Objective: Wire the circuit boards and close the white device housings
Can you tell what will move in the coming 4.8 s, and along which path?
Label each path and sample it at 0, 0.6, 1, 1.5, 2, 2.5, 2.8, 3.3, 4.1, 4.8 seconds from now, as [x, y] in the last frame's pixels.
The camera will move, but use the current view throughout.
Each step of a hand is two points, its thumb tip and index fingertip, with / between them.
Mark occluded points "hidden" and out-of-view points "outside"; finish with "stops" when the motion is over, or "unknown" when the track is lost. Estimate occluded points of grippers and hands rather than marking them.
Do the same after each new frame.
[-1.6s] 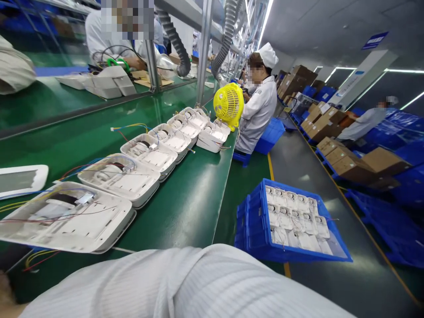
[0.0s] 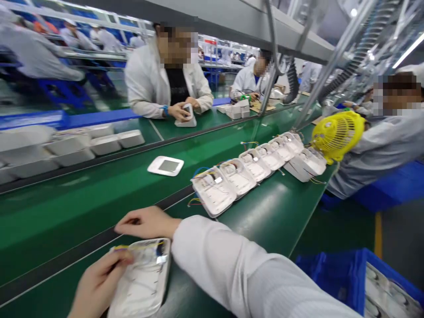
white front panel with display and circuit board: [166, 166] [166, 166] [159, 166] [105, 230] [89, 245] [99, 239] [102, 237] [109, 229] [112, 221] [111, 218]
white housing base with wires: [141, 278] [144, 283] [135, 295] [131, 313] stops
left hand: [134, 255]/[134, 262] [136, 263]/[145, 243] [139, 264]/[152, 250] [84, 249]/[91, 236] [25, 278]/[66, 246] [57, 271]/[74, 251] [59, 273]/[79, 249] [56, 271]/[74, 257] [55, 268]/[68, 262] [58, 268]/[70, 262]
right hand: [116, 232]/[118, 231] [142, 194]/[145, 173] [148, 178]/[151, 178] [113, 235]/[115, 242] [106, 253]/[108, 253] [110, 254]/[111, 254] [110, 255]/[112, 255] [106, 260]/[113, 256] [102, 263]/[111, 257] [132, 251]/[133, 263]

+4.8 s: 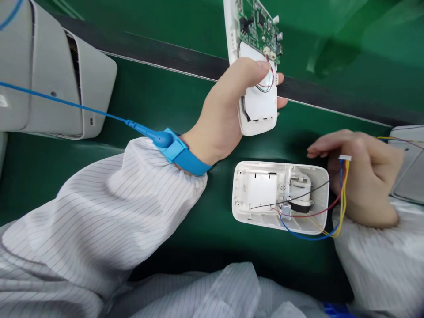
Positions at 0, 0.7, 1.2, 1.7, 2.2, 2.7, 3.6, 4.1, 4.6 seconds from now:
white front panel with display and circuit board: [254, 60] [269, 67] [258, 196] [272, 204] [281, 216] [291, 226] [289, 226] [291, 236] [288, 236]
left hand: [258, 65]/[276, 68] [282, 81]/[300, 72] [281, 235]/[306, 176] [290, 252]/[313, 191] [292, 264]/[312, 222] [300, 286]/[310, 218] [300, 283]/[292, 237] [293, 282]/[309, 226] [284, 259]/[300, 202]
right hand: [349, 140]/[315, 152] [375, 224]/[330, 200] [367, 299]/[341, 275] [333, 212]/[316, 199] [319, 191]/[313, 192] [311, 221]/[307, 223] [314, 213]/[340, 204] [314, 231]/[346, 192] [318, 238]/[342, 188]

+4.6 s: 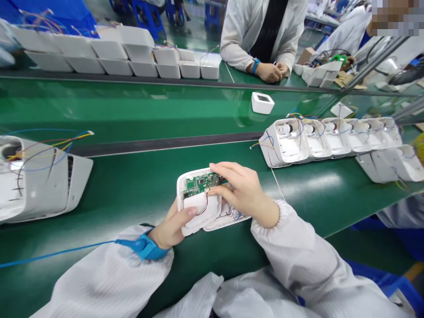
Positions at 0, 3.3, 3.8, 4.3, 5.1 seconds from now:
white front panel with display and circuit board: [200, 198] [193, 185] [192, 188] [191, 186] [197, 185]
left hand: [199, 207]/[212, 186] [201, 214]/[205, 180] [194, 218]/[202, 177] [196, 215]/[202, 178] [198, 212]/[205, 178]
right hand: [207, 190]/[207, 168] [205, 192]/[209, 191] stops

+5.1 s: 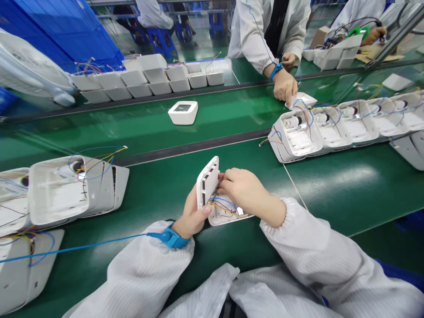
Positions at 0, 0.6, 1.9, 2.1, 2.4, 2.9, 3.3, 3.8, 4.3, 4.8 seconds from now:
white front panel with display and circuit board: [208, 183] [207, 185] [237, 200] [236, 205] [237, 205] [220, 195] [220, 198] [229, 200] [230, 201] [223, 193]
white housing base with wires: [229, 208] [229, 208] [238, 205] [238, 209] [238, 209] [217, 186] [219, 187] [229, 187] [229, 188] [222, 179]
left hand: [210, 207]/[215, 177] [210, 209]/[213, 174] [234, 228]/[239, 187] [238, 230]/[240, 187] [236, 225]/[238, 186] [216, 192]/[213, 172] [213, 192]/[219, 182] [223, 204]/[219, 187] [223, 207]/[221, 188] [205, 190]/[211, 179]
right hand: [217, 189]/[223, 188] [227, 222]/[227, 210] [238, 172]/[232, 171] [222, 174]/[220, 175] [224, 170]/[222, 173] [219, 176]/[221, 165] [224, 177]/[221, 167] [227, 182]/[227, 174] [229, 182]/[230, 176] [225, 177]/[229, 166]

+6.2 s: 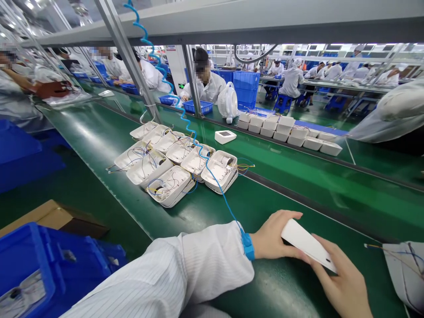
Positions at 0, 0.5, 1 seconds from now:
left hand: [313, 267]/[304, 216] [311, 257]/[299, 222] [303, 241]/[294, 216]
right hand: [311, 256]/[312, 239] [311, 250]/[311, 235] [311, 250]/[311, 231]

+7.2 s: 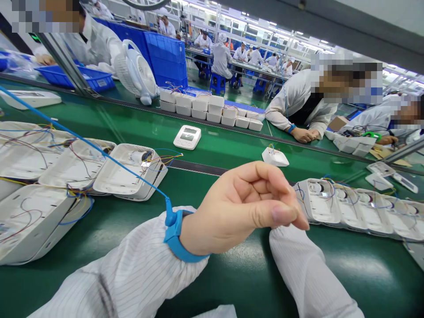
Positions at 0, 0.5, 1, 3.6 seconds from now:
left hand: [299, 215]/[286, 196] [301, 225]/[295, 221] [223, 126]/[231, 108] [282, 212]/[249, 191]

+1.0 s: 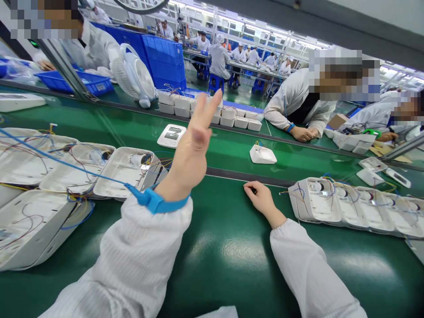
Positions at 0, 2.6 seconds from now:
left hand: [222, 128]/[230, 110] [280, 214]/[247, 193]

